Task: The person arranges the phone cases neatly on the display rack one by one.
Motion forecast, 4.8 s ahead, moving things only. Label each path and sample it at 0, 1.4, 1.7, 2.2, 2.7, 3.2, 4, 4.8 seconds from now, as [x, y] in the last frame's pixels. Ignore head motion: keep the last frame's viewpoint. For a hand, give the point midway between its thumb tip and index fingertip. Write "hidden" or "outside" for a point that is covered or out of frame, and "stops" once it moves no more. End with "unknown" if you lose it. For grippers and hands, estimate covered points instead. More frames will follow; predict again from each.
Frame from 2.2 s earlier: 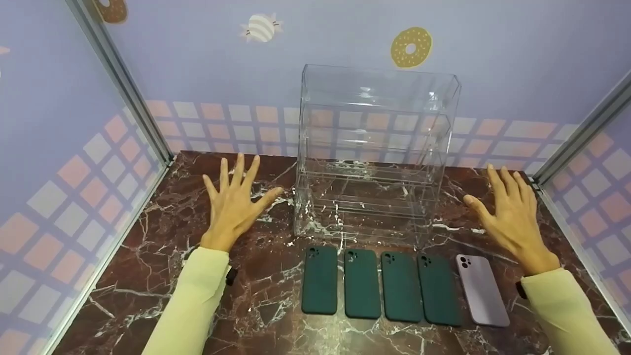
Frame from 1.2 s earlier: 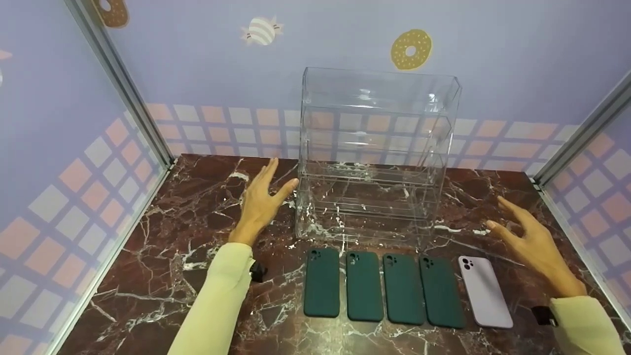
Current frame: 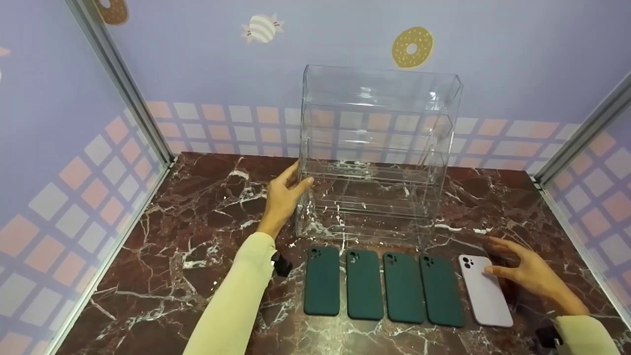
lilac phone case: [485, 290] [485, 290] [486, 290] [491, 289] [490, 262] [484, 231] [463, 185] [438, 135]
right hand: [483, 248] [478, 268] [480, 267] [490, 254] [499, 233] [499, 204] [480, 158] [455, 107]

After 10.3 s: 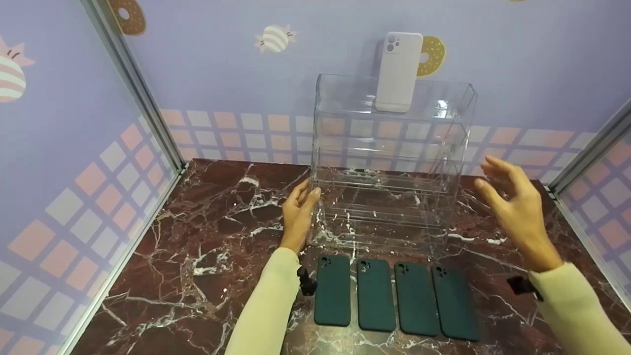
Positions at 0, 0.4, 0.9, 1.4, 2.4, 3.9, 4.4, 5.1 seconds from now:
dark green phone case: [455, 302] [455, 302] [455, 302] [455, 302] [456, 302] [460, 294] [463, 265] [449, 220]
right hand: [477, 167] [484, 204] [471, 236] [465, 256] [457, 273] [466, 260] [472, 236] [462, 193]

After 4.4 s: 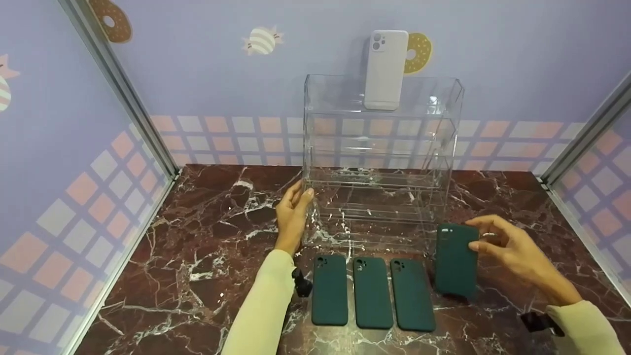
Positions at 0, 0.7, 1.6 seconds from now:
dark green phone case: [456, 259] [441, 216] [423, 147]
right hand: [465, 230] [454, 188] [438, 120]

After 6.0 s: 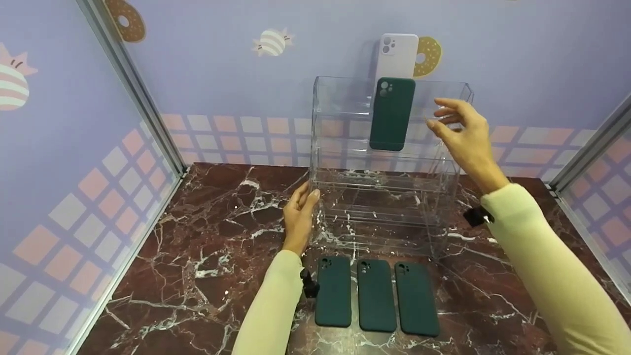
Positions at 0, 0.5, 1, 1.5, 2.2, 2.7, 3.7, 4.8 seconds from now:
dark green phone case: [416, 299] [416, 299] [416, 299] [416, 299] [416, 299] [416, 299] [421, 304] [427, 250]
right hand: [428, 108] [434, 145] [436, 185] [435, 221] [426, 251] [420, 268] [421, 274] [435, 220]

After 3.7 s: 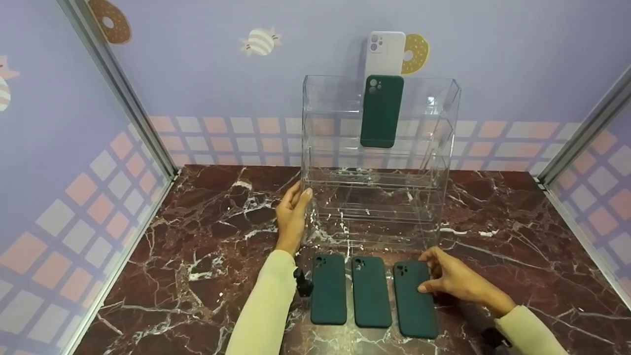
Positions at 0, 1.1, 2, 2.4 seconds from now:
dark green phone case: [415, 299] [419, 246] [409, 175] [403, 150]
right hand: [414, 270] [427, 215] [421, 150] [414, 125]

